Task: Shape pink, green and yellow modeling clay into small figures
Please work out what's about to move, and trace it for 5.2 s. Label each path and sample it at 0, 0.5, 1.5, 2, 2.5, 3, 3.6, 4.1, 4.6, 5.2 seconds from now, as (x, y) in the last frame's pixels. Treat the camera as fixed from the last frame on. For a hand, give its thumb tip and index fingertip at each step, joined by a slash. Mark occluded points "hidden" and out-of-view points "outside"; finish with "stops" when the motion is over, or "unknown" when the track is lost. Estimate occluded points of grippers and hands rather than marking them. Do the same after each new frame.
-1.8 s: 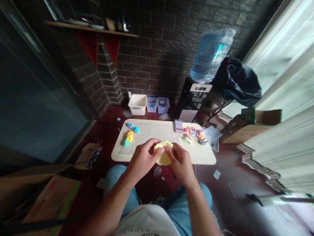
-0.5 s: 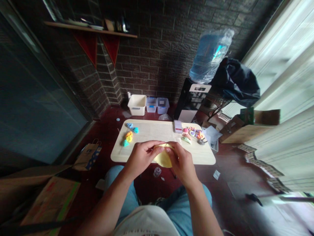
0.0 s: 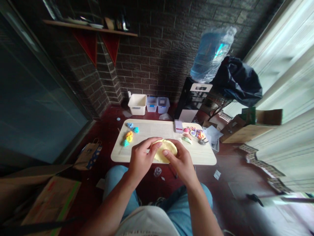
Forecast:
left hand: (160, 143)/(162, 140) (160, 145)/(161, 141) (159, 146)/(159, 145) (163, 146)/(163, 144) (165, 145)/(166, 142) (163, 146)/(163, 137) (164, 145)/(161, 151) (162, 144)/(164, 141) (164, 144)/(166, 142) (163, 145)/(168, 143)
right hand: (163, 150)/(164, 144) (164, 147)/(163, 152) (165, 148)/(165, 154) (167, 148)/(169, 156) (168, 148)/(168, 153) (165, 148)/(167, 152) (172, 148)/(169, 153) (168, 147)/(169, 142) (168, 148)/(164, 146) (173, 143)/(163, 145)

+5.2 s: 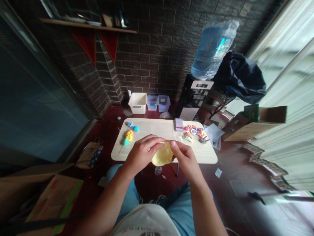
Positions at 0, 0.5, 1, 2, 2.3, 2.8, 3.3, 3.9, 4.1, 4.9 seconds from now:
yellow clay disc: (162, 155) (163, 158) (163, 158) (165, 147) (164, 149) (164, 152) (162, 152) (156, 141) (155, 138) (153, 136)
left hand: (161, 144)/(167, 142) (162, 145)/(168, 144) (166, 144)/(169, 142) (162, 139)/(163, 137) (163, 139)/(164, 138) (163, 140)/(163, 143) (161, 140)/(162, 142) (153, 133)/(153, 134) (152, 131)/(153, 132) (150, 130)/(151, 131)
right hand: (171, 142)/(161, 145) (168, 144)/(161, 146) (165, 146)/(161, 144) (166, 141)/(166, 146) (165, 142)/(167, 149) (165, 142)/(163, 144) (165, 142)/(162, 146) (180, 123)/(181, 121) (180, 123)/(181, 121) (181, 120)/(182, 119)

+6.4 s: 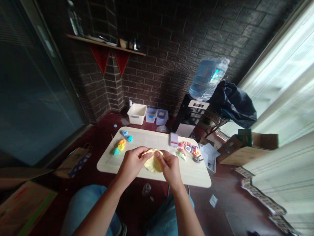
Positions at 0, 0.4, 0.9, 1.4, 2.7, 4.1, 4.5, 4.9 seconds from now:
yellow clay disc: (153, 161) (160, 159) (161, 158) (153, 159) (151, 148) (153, 155) (155, 154) (158, 153)
left hand: (152, 152)/(152, 153) (158, 149)/(159, 147) (160, 149)/(161, 145) (153, 149)/(155, 147) (151, 146)/(149, 143) (154, 148)/(154, 141) (150, 148)/(152, 148) (154, 150)/(153, 144)
right hand: (156, 153)/(154, 159) (163, 154)/(160, 157) (165, 151)/(166, 160) (157, 153)/(157, 163) (153, 147)/(153, 156) (156, 150)/(154, 155) (153, 152)/(153, 153) (157, 152)/(156, 150)

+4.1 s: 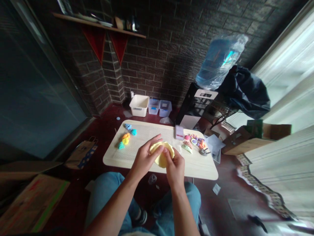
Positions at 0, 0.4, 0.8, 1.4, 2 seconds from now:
left hand: (163, 146)/(162, 138) (158, 146)/(160, 145) (162, 148)/(161, 141) (157, 151)/(163, 149) (161, 151)/(165, 147)

